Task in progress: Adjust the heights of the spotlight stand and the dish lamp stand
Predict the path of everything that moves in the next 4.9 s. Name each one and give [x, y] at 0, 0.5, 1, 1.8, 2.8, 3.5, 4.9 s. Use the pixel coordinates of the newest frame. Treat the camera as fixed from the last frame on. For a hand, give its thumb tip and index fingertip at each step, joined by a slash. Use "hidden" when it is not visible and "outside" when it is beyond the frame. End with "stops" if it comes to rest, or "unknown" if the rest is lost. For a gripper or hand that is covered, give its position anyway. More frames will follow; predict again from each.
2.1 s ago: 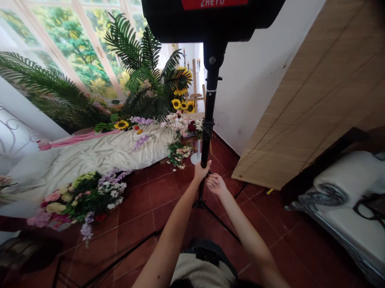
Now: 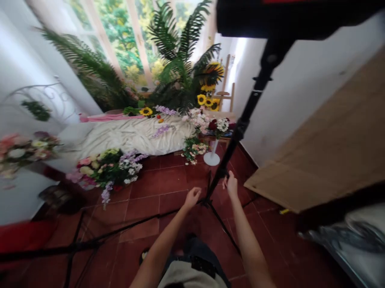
black dish lamp on stand: [36, 254] [36, 254] [36, 254] outside outside outside outside
right hand: [231, 172]/[227, 183] [222, 180]/[217, 184] [81, 223]/[93, 228] outside outside outside outside

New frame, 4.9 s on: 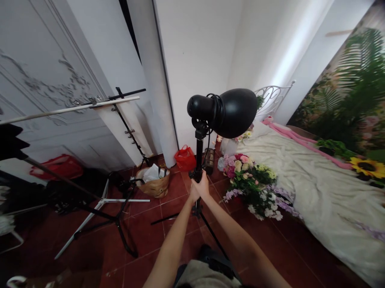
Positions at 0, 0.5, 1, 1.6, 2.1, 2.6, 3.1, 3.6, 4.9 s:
black dish lamp on stand: [199, 170] [198, 168] [198, 162] [199, 148] stops
right hand: [194, 178]/[199, 169] [193, 175]/[198, 166] [191, 168]/[198, 159] [189, 153]/[197, 145] [190, 152]/[197, 144] [207, 170]/[205, 166] [208, 174]/[209, 173] [207, 176]/[207, 175] [208, 178]/[205, 179]

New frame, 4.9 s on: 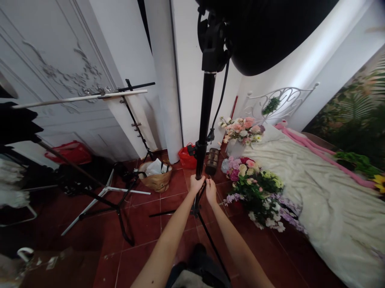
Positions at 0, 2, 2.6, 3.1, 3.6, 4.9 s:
black dish lamp on stand: [201, 149] [231, 242] hidden hidden hidden hidden
left hand: [205, 177]/[203, 180] outside unknown

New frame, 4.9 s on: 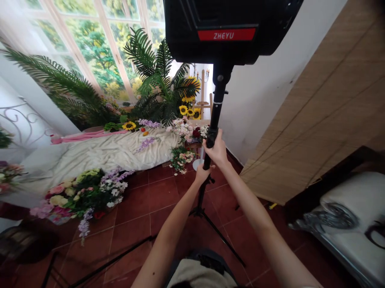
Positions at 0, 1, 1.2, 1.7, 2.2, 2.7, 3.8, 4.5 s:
black ZHEYU spotlight on stand: [212, 133] [209, 151] [208, 156] [208, 162] [207, 164] stops
left hand: [214, 168]/[210, 170] [212, 174]/[210, 170] [211, 175]/[209, 170] [210, 171]/[209, 171] [212, 171]/[210, 172] stops
right hand: [205, 142]/[213, 130] [203, 158]/[210, 150] [203, 162]/[209, 155] [202, 170]/[208, 161] [216, 190]/[213, 186] [214, 185]/[216, 178] [215, 178]/[213, 188] [213, 183]/[220, 185]

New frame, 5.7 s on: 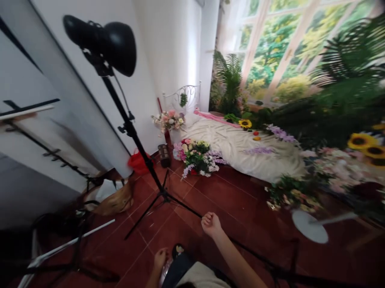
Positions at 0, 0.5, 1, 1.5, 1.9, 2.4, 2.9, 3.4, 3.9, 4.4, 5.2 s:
right hand: [208, 215]/[212, 218] [169, 197]/[172, 198] [153, 163]/[152, 163] [147, 158]/[147, 157] [152, 160]/[149, 158] [151, 158]/[149, 157] [150, 157]/[146, 154] [151, 160]/[150, 158] [151, 159]/[149, 158] [153, 163]/[149, 159] [123, 136]/[126, 130]

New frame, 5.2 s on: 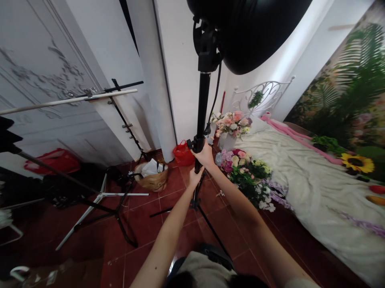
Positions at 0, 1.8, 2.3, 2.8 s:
black dish lamp on stand: [199, 144] [197, 167] stops
right hand: [191, 149]/[197, 141] [196, 175]/[198, 166] [209, 175]/[206, 174] [204, 170]/[204, 175]

